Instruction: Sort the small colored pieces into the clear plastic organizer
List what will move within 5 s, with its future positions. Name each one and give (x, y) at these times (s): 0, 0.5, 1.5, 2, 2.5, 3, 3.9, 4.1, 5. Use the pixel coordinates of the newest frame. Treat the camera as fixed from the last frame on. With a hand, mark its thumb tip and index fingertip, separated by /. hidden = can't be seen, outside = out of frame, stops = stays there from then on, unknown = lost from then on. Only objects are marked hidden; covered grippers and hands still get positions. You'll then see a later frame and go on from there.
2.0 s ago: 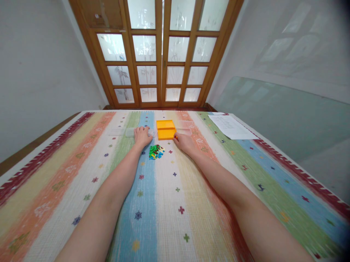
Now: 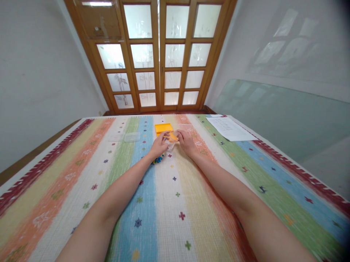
small clear box with white label: (171, 140) (152, 134) (150, 133) stops
left hand: (167, 144)/(171, 132) (152, 137)/(150, 128) (155, 141)/(156, 138) (155, 141)/(157, 138) (155, 141)/(157, 139) (154, 141)/(156, 141) (155, 142)/(156, 141) (155, 142)/(157, 137) (152, 141)/(157, 132)
right hand: (179, 134)/(176, 132) (181, 137)/(178, 135) (177, 142)/(174, 141) (176, 143)/(174, 140) (174, 144)/(173, 141) (176, 144)/(172, 142) (179, 139)/(177, 138) (177, 141)/(174, 138) (175, 142)/(173, 141)

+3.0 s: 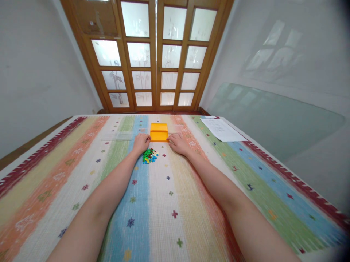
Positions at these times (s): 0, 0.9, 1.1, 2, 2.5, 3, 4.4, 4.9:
left hand: (150, 140)/(152, 140) (151, 141)/(152, 141) (150, 141)/(153, 137) (148, 141)/(154, 132) (150, 141)/(153, 135) (150, 141)/(153, 138) (148, 141)/(153, 133) (148, 141)/(152, 134)

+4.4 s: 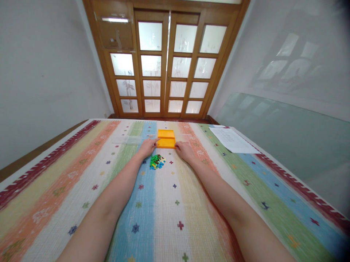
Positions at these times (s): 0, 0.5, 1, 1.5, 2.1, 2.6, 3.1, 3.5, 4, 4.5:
left hand: (155, 146)/(160, 139) (155, 147)/(159, 140) (156, 146)/(158, 143) (156, 146)/(158, 145) (156, 146)/(158, 145) (156, 146)/(158, 146) (156, 146)/(158, 146) (156, 146)/(159, 140) (152, 142)/(154, 139) (148, 142)/(149, 141)

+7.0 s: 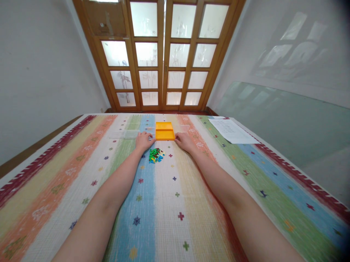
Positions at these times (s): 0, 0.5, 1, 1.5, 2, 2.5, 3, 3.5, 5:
clear hinged plastic box: (131, 134) (131, 134) (131, 134) (134, 134) (147, 135) (152, 138) (157, 136) (137, 133) (135, 131)
left hand: (155, 139)/(152, 138) (155, 139)/(152, 138) (144, 131)/(144, 131) (133, 139)/(133, 131) (150, 142)/(148, 131) (155, 142)/(153, 133) (152, 147)/(155, 131) (134, 133)/(131, 125) (140, 139)/(143, 139)
right hand: (176, 140)/(175, 140) (176, 139)/(176, 140) (177, 137)/(176, 138) (175, 137)/(173, 139) (160, 140)/(157, 137) (158, 143)/(156, 141) (166, 132)/(164, 131) (167, 134)/(165, 132) (162, 140)/(161, 139)

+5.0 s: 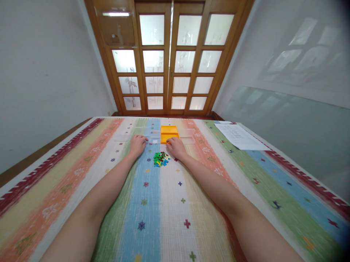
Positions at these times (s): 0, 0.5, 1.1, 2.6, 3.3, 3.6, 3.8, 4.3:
clear hinged plastic box: (119, 138) (119, 138) (119, 138) (119, 138) (118, 136) (140, 131) (158, 138) (159, 143)
left hand: (146, 142)/(149, 142) (146, 142)/(149, 142) (147, 143)/(150, 143) (125, 140)/(126, 133) (125, 135)/(118, 131) (141, 136)/(136, 125) (158, 144)/(156, 133) (163, 144)/(158, 136)

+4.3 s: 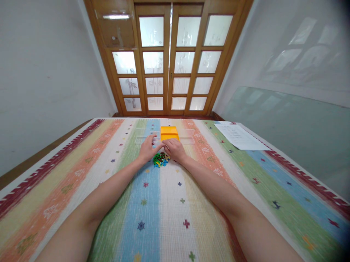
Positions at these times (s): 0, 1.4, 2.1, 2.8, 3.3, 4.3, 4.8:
clear hinged plastic box: (158, 143) (127, 138) (127, 135) stops
left hand: (162, 145)/(158, 136) (122, 137)/(121, 133) (130, 140)/(131, 140) (134, 139)/(133, 140) (133, 140)/(133, 141) (137, 142)/(137, 140) (136, 143)/(137, 141)
right hand: (164, 146)/(161, 144) (169, 141)/(166, 139) (168, 142)/(166, 140) (167, 142)/(165, 142) (167, 143)/(165, 142) (183, 143)/(180, 139) (181, 143)/(178, 144)

